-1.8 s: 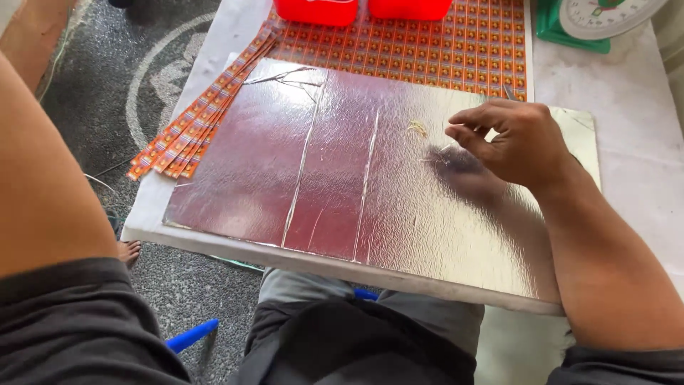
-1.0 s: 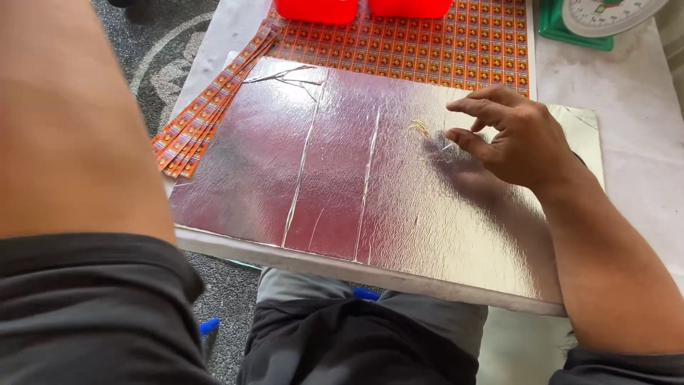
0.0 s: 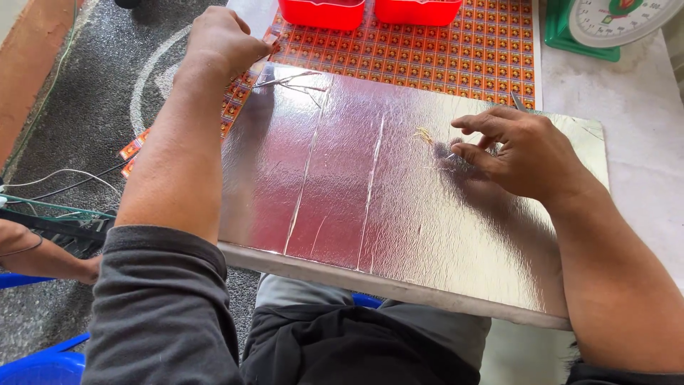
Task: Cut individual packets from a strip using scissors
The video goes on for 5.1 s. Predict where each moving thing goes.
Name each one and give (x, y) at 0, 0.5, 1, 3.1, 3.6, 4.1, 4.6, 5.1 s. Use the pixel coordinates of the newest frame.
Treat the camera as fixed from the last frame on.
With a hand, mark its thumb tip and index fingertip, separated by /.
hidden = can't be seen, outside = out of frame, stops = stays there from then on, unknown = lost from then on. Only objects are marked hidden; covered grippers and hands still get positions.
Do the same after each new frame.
black-handled scissors: (518, 103) (518, 103) (518, 103) (518, 103) (546, 155) (544, 154) (544, 156) (480, 108)
orange packet strip: hidden hidden (235, 134) hidden (357, 197) (356, 210) (350, 204) (348, 211)
bunch of orange packet strips: (232, 105) (241, 105) (215, 112) (206, 126) stops
left hand: (269, 50)/(252, 44) (274, 60)/(258, 54) (254, 51)/(251, 38) unknown
right hand: (457, 151)/(454, 130) (457, 152)/(454, 130) (457, 152)/(453, 133) (454, 157)/(450, 132) (534, 119)/(539, 119) (555, 170)/(564, 158) (559, 177)/(559, 165) (460, 143)/(468, 100)

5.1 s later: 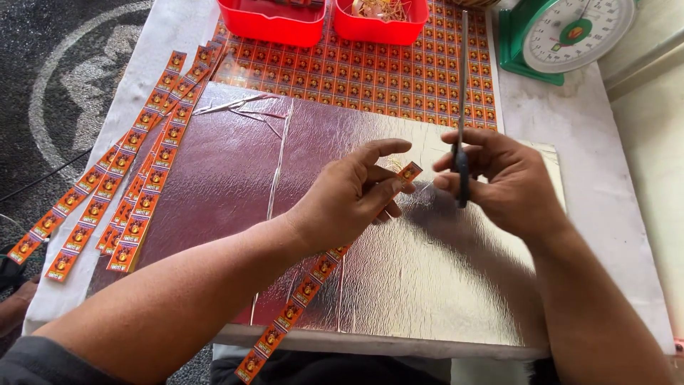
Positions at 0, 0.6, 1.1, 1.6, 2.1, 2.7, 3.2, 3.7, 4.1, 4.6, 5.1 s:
black-handled scissors: (461, 150) (453, 147) (467, 162) (461, 185) (438, 195) (434, 193) stops
orange packet strip: (326, 265) (325, 262) (317, 245) stops
left hand: (401, 187)/(407, 151) (405, 194)/(409, 195) (388, 159)/(396, 166) (384, 153)/(386, 169) (392, 160)/(395, 175) stops
right hand: (440, 184)/(445, 138) (425, 184)/(437, 146) (466, 192)/(447, 155) (465, 219)/(443, 181) (446, 228)/(423, 192) (441, 226)/(421, 189) stops

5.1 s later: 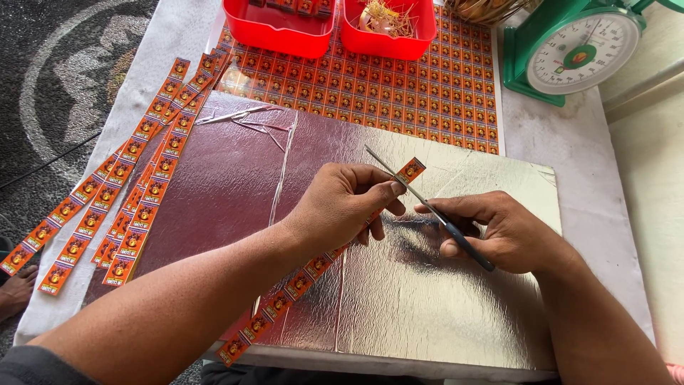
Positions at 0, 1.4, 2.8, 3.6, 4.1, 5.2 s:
black-handled scissors: (437, 214) (445, 222) (452, 218) (447, 223) stops
right hand: (440, 251)/(419, 209) (445, 259)/(426, 217) (450, 259)/(431, 220) (446, 262)/(423, 225) stops

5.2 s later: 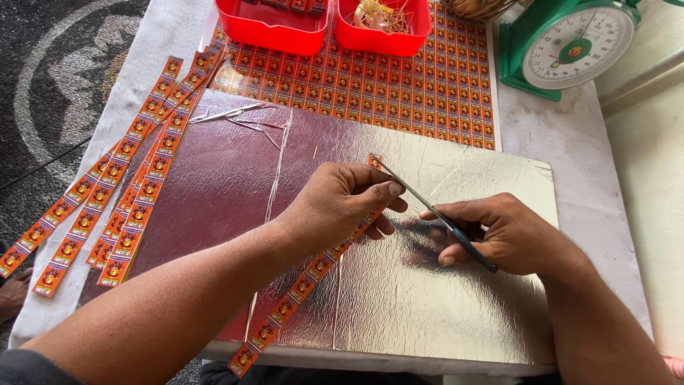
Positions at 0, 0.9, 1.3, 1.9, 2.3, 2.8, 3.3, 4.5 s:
black-handled scissors: (440, 217) (456, 189) (463, 184) (469, 176) (467, 211) (443, 223) (439, 220) (438, 219)
orange packet strip: (320, 267) (322, 270) (331, 263) (318, 272) (329, 256) stops
left hand: (398, 187)/(403, 198) (412, 207)/(409, 213) (397, 190)/(397, 204) (404, 208)/(409, 207) (392, 184)/(399, 193) (396, 189)/(401, 194) stops
right hand: (441, 261)/(424, 218) (423, 221)/(430, 176) (429, 208)/(438, 170) (438, 198)/(446, 164) (458, 244)/(440, 209) (440, 258)/(416, 221) stops

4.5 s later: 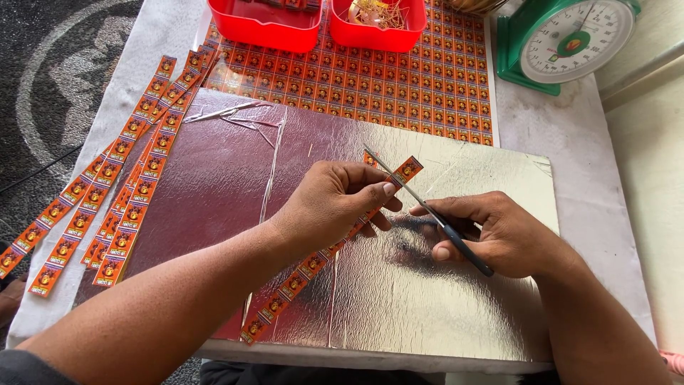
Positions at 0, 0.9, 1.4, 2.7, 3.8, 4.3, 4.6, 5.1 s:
black-handled scissors: (435, 215) (443, 220) (439, 219) (437, 216) (440, 219) (440, 219) (440, 219) (451, 198)
right hand: (433, 253)/(412, 217) (440, 259)/(416, 222) (435, 259)/(410, 221) (436, 260)/(417, 221) (436, 263)/(416, 226) (437, 263)/(416, 225) (436, 264)/(416, 223) (429, 237)/(426, 195)

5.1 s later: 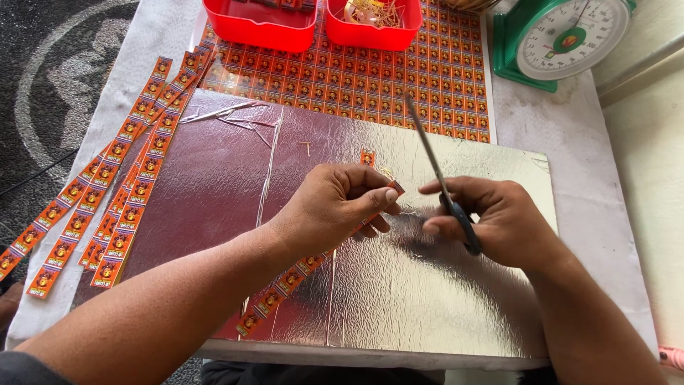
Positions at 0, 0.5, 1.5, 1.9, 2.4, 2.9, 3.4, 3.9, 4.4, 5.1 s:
black-handled scissors: (447, 195) (455, 181) (450, 211) (436, 218) (433, 218) (432, 217) (431, 217) (432, 216) (439, 214) (443, 219)
left hand: (395, 194)/(397, 194) (400, 220)/(403, 219) (382, 183)/(387, 186) (385, 187)/(392, 191) stops
right hand: (425, 234)/(422, 192) (422, 210)/(429, 171) (443, 243)/(421, 211) (431, 256)/(406, 223) (427, 254)/(403, 221) (425, 254)/(402, 221) (426, 255)/(404, 221) (427, 256)/(408, 219) (431, 252)/(415, 217) (434, 257)/(410, 226)

